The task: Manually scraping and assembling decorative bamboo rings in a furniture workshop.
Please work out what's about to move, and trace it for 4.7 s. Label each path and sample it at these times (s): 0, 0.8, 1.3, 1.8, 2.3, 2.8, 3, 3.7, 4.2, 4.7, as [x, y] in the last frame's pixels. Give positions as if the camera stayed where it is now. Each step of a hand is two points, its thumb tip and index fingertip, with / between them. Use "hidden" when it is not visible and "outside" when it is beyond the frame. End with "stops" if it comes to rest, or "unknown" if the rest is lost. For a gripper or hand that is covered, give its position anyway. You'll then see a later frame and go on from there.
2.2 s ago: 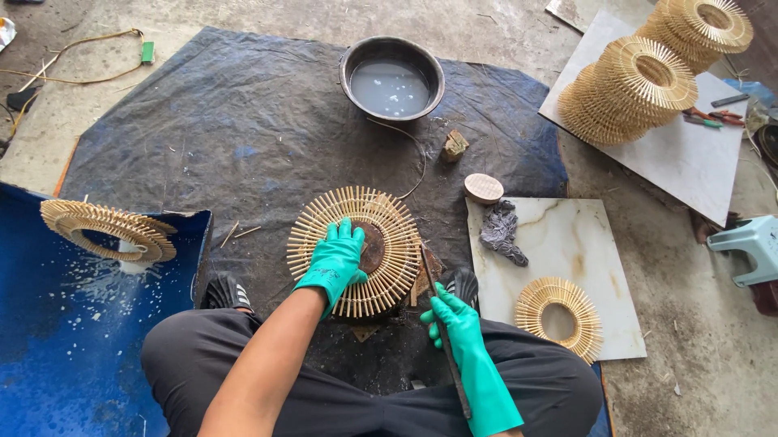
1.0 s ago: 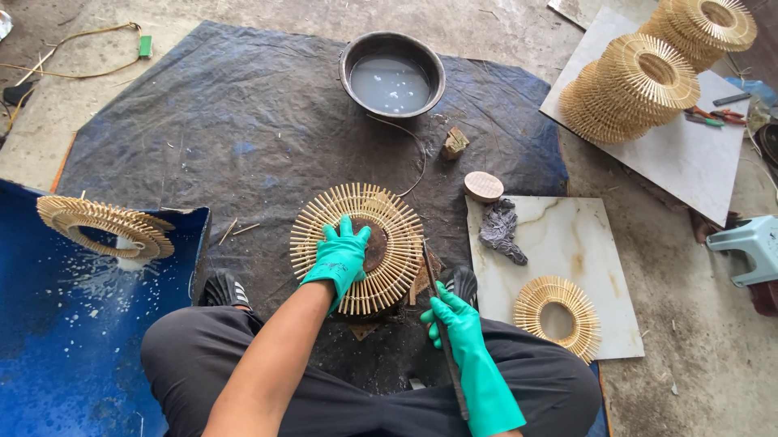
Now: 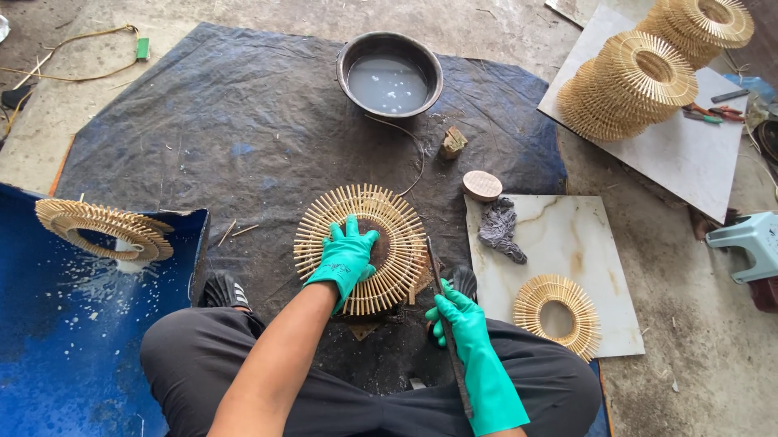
long metal file: [449, 330] [448, 330] [451, 337] [447, 343] [449, 335] [449, 329] [449, 326] [454, 334] [450, 331] [451, 346]
left hand: [370, 274]/[377, 233] [367, 276]/[382, 239] [377, 285]/[378, 248] [368, 293]/[372, 256] [361, 291]/[371, 256] [357, 292]/[371, 260] [355, 290]/[370, 260] [340, 294]/[367, 265] [358, 294]/[374, 261] [372, 290]/[371, 256]

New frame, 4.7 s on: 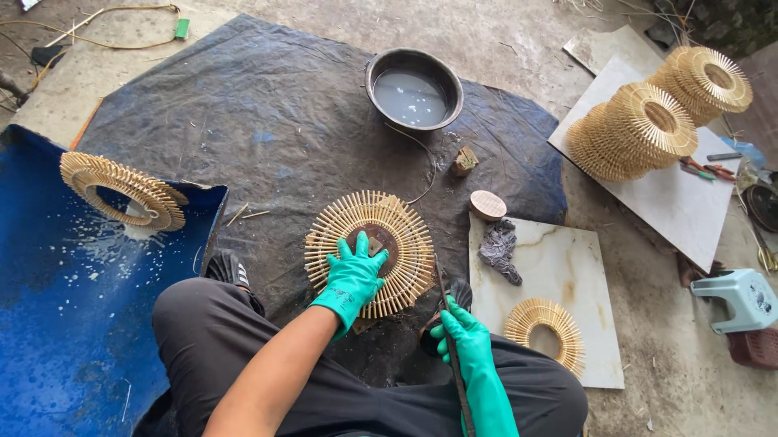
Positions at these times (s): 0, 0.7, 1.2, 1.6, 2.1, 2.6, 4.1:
left hand: [384, 284]/[386, 251] [368, 278]/[368, 236] [374, 279]/[357, 233] [372, 280]/[361, 235] [373, 281]/[361, 234] [376, 280]/[362, 232] [370, 278]/[371, 232]

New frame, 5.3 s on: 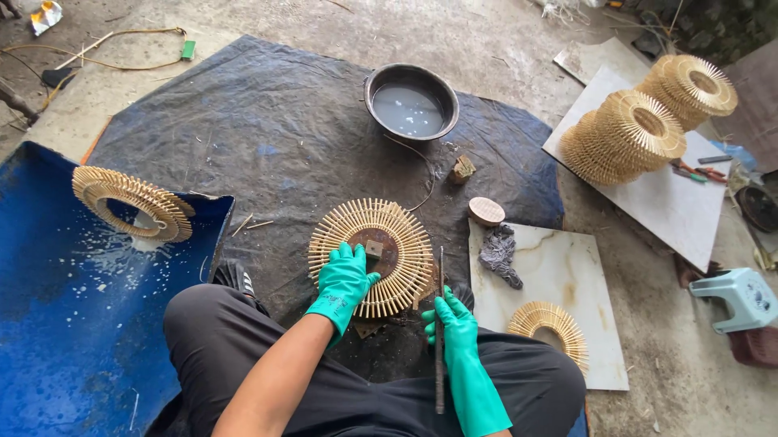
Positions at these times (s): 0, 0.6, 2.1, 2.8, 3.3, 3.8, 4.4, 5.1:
long metal file: [440, 330] [466, 230] [527, 210] [458, 232] [449, 215] [455, 211] [452, 206] [433, 320]
spoked bamboo ring: [371, 257] [391, 261] [536, 371] stops
spoked bamboo ring: [130, 204] [130, 204] hidden [120, 207] [84, 207] [88, 274] outside [327, 272]
left hand: [377, 277]/[356, 242] [339, 271]/[341, 267] [510, 340]/[498, 327] [195, 221]/[172, 221] [131, 206]/[104, 217] [39, 312]/[44, 300] outside [237, 300]/[239, 284]
right hand: [439, 301]/[440, 291] [437, 234]/[449, 213] [510, 246]/[514, 237] [457, 226]/[458, 215] [444, 232]/[453, 223] [447, 233]/[449, 227] [457, 217]/[446, 219] [432, 291]/[416, 292]

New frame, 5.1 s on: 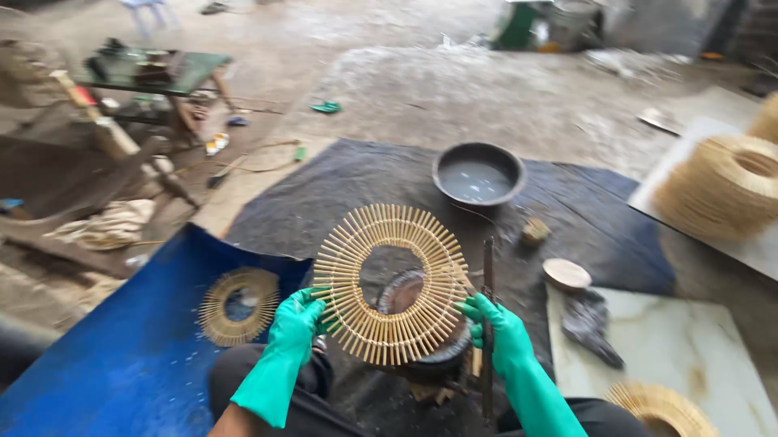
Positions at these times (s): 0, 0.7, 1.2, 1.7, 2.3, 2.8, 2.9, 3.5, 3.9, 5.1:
long metal file: [487, 328] [514, 342] [529, 331] [504, 309] [497, 297] [496, 290] [496, 287] [480, 265] [487, 271] hidden
spoked bamboo ring: [390, 283] [427, 315] [444, 277] [432, 297] [429, 293] [427, 287] [428, 293] [429, 288] [430, 287] [443, 296]
left hand: [320, 301]/[322, 290] [373, 320]/[373, 310] [389, 305]/[399, 287] [388, 319]/[371, 282] [385, 296]/[378, 288] [436, 293]/[430, 264] [446, 305]/[439, 270] [446, 305]/[441, 272] [447, 303]/[455, 269] [454, 307]/[468, 274]
right hand: [484, 298]/[471, 302] [500, 320]/[496, 318] [538, 289]/[507, 299] [483, 295]/[489, 300] [479, 286]/[484, 290] [480, 288]/[489, 293] [480, 288]/[490, 293] [467, 292]/[491, 290] [471, 286]/[486, 296] [477, 294]/[510, 295]

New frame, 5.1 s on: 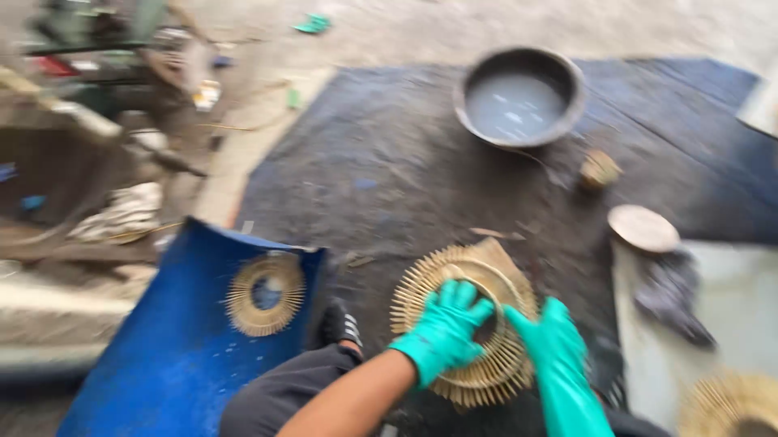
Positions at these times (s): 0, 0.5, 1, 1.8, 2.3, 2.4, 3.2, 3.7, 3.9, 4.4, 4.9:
long metal file: hidden hidden hidden [521, 424] outside outside [538, 432] [523, 410] [526, 411] [544, 429] [529, 410]
spoked bamboo ring: [464, 325] [460, 300] [450, 303] [447, 311] [446, 311] [447, 309] [447, 318] stops
left hand: [479, 353]/[495, 306] [474, 340]/[492, 312] [454, 342]/[456, 304] [453, 339]/[441, 287] [454, 338]/[441, 285] [455, 338]/[441, 284] [456, 346]/[450, 292] [457, 345]/[444, 291] [455, 346]/[447, 291] [449, 344]/[451, 289] [463, 343]/[448, 287]

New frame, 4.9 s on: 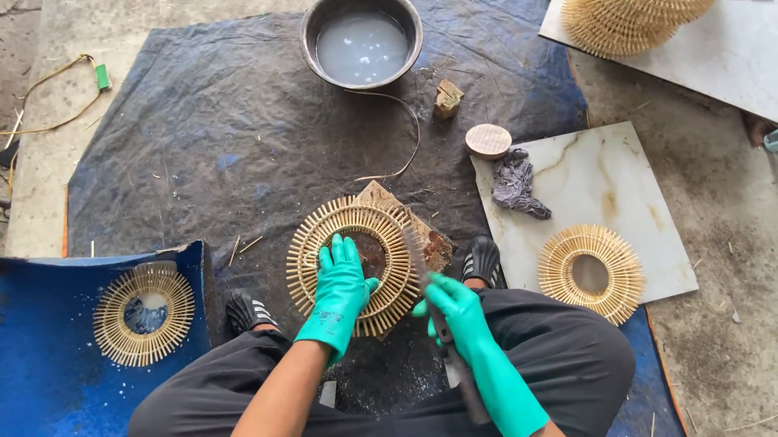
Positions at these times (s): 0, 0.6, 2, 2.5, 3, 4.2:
long metal file: [442, 323] [448, 328] [458, 336] [434, 331] [455, 339] [450, 339]
left hand: [375, 286]/[348, 238] [368, 287]/[350, 236] [360, 289]/[363, 238] [373, 285]/[352, 237] stops
right hand: [437, 290]/[431, 276] [437, 297]/[430, 284] [450, 310]/[446, 295] [428, 295]/[420, 282] [451, 302]/[446, 288] [447, 309]/[441, 293]

